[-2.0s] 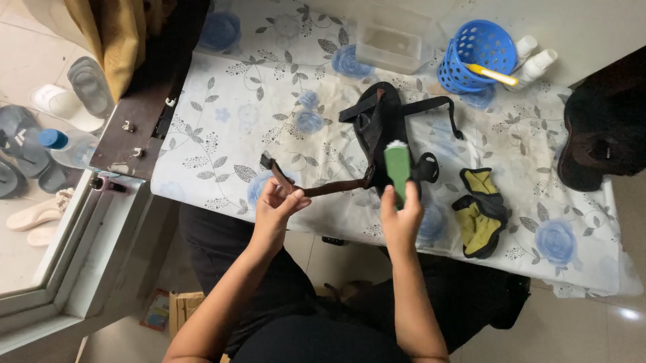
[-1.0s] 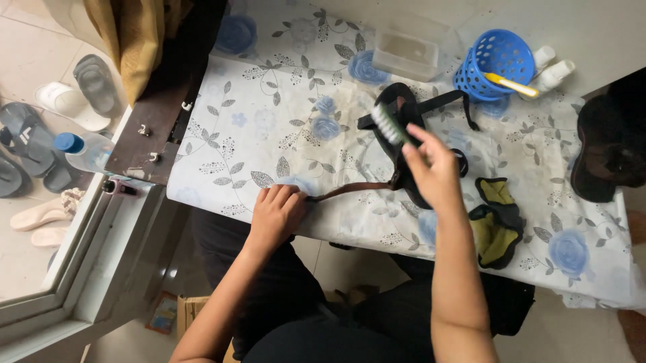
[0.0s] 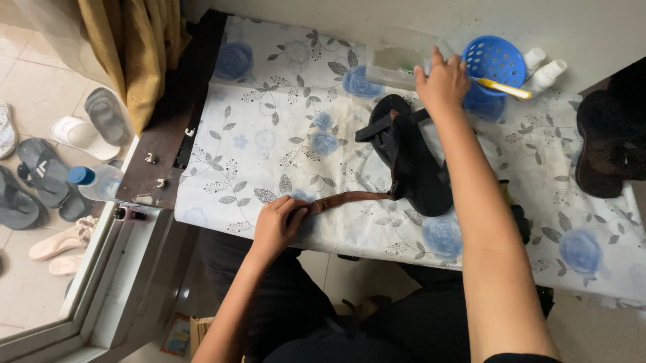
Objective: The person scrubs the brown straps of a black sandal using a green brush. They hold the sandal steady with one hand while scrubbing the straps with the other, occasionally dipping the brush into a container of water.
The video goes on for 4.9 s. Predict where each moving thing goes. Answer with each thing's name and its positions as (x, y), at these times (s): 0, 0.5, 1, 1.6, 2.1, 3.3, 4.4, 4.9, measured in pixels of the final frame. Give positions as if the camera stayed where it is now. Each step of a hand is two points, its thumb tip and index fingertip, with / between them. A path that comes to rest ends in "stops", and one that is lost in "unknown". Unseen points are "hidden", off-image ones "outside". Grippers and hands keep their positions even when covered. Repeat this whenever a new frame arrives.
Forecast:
green scrub brush: (412, 71) (435, 69) (435, 69) (435, 69) (435, 69) (415, 68) (376, 118) (332, 217)
left hand: (305, 209)/(306, 206) (306, 203)/(309, 201) (308, 200)/(310, 196) (307, 200)/(311, 199) (307, 196)/(307, 198) (291, 184)/(289, 175) (294, 191)/(289, 194) (293, 212)/(282, 215)
right hand: (418, 67)/(437, 47) (259, 332)/(280, 312) (417, 312)/(387, 281) (396, 121)/(393, 120) (507, 147)/(516, 135) (419, 68)/(436, 59) (385, 132)/(385, 120) (338, 234)/(335, 216)

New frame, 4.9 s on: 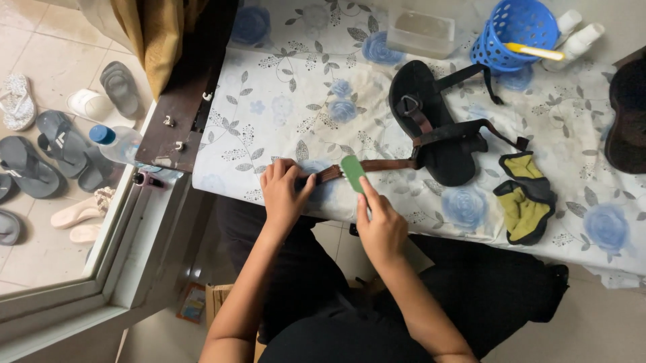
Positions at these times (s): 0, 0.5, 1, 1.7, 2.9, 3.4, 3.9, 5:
green scrub brush: (356, 178) (341, 181) (330, 188) (354, 185) (385, 170) (346, 190) (364, 176) (336, 171)
left hand: (314, 177)/(303, 180) (309, 187)/(307, 175) (318, 193)/(309, 182) (322, 195)/(312, 184) (338, 191)/(329, 181) (334, 194)/(327, 182) stops
right hand: (362, 198)/(359, 179) (344, 202)/(342, 186) (335, 207)/(330, 194) (356, 204)/(353, 193) (387, 187)/(386, 176) (350, 209)/(346, 199) (369, 194)/(365, 181) (338, 191)/(335, 178)

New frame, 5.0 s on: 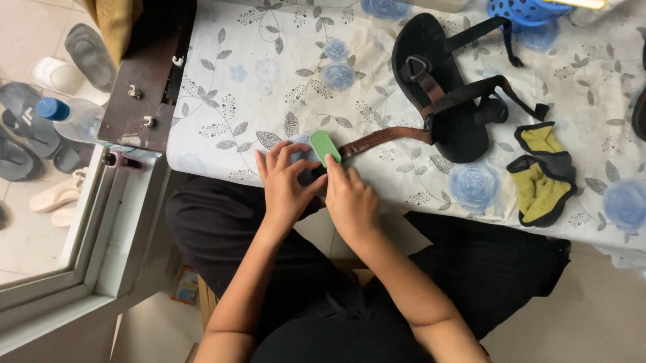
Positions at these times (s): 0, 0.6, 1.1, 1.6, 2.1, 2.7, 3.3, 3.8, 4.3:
green scrub brush: (327, 150) (355, 158) (362, 152) (340, 176) (378, 149) (339, 176) (333, 163) (335, 178) (379, 149)
black sandal with brown straps: (439, 91) (439, 90) (438, 89) (441, 89) (443, 90) (443, 89) (445, 90) (446, 89) (452, 94)
right hand: (330, 174)/(327, 158) (361, 183)/(355, 166) (365, 176)/(359, 160) (346, 202)/(340, 185) (382, 172)/(379, 156) (343, 201)/(338, 184) (337, 191)/(333, 172) (343, 206)/(336, 189) (383, 174)/(379, 155)

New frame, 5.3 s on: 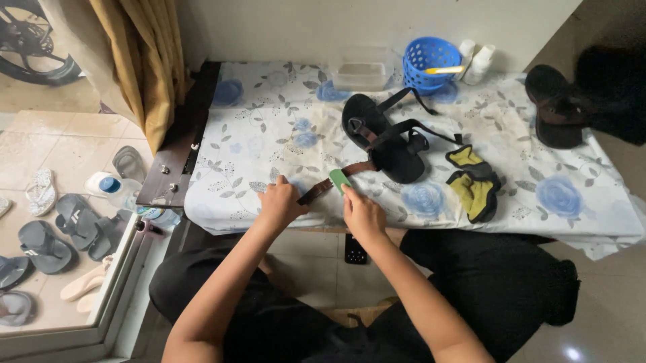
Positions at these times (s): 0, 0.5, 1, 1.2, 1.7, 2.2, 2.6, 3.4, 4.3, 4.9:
green scrub brush: (341, 183) (363, 73) (362, 71) (364, 68) (325, 179) (328, 182) (315, 187) (309, 196) (322, 182) (338, 172)
black sandal with brown straps: (384, 139) (380, 138) (377, 133) (379, 132) (369, 130) stops
left hand: (303, 210)/(293, 201) (295, 206)/(288, 198) (292, 194)/(288, 182) (293, 198)/(286, 181) (290, 203)/(284, 191) (294, 205)/(286, 195) (295, 203)/(288, 194) (298, 202)/(288, 192) (303, 200)/(293, 191) (304, 201)/(295, 191)
right hand: (346, 200)/(342, 189) (367, 83)/(371, 75) (371, 72)/(365, 74) (369, 71)/(373, 67) (333, 184)/(329, 170) (327, 178)/(348, 184) (320, 188)/(338, 191) (315, 212)/(307, 196) (329, 198)/(321, 184) (344, 186)/(339, 175)

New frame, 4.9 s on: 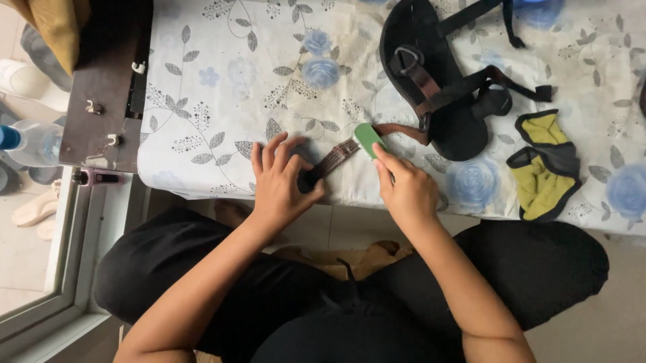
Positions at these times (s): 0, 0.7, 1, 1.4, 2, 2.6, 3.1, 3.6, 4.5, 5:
green scrub brush: (372, 144) (343, 161) (349, 157) (332, 178) (334, 177) (339, 170) (361, 150) (337, 175) (341, 184) (345, 174)
right hand: (378, 166)/(373, 149) (351, 186)/(342, 170) (354, 182)/(348, 165) (348, 196)/(341, 179) (344, 201)/(336, 186) (354, 195)/(342, 181) (365, 173)/(359, 156) (346, 201)/(338, 188) (349, 209)/(343, 197) (359, 199)/(348, 189)

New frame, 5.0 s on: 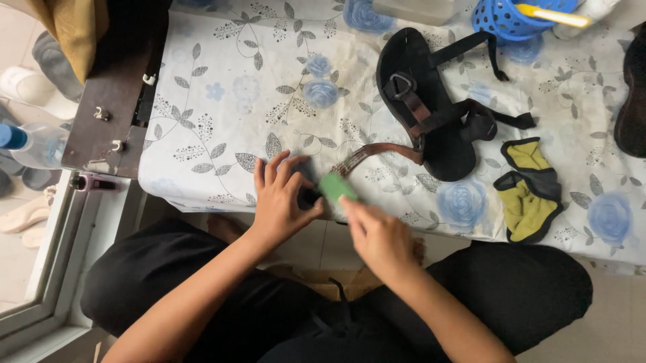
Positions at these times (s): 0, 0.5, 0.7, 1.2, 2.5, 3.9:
green scrub brush: (339, 191) (366, 176) (339, 201) (338, 192) (330, 199) (352, 179)
right hand: (351, 215)/(342, 205) (372, 200)/(366, 186) (349, 225)/(343, 210) (345, 219)/(336, 204) (340, 225)/(332, 205) (359, 205)/(352, 189)

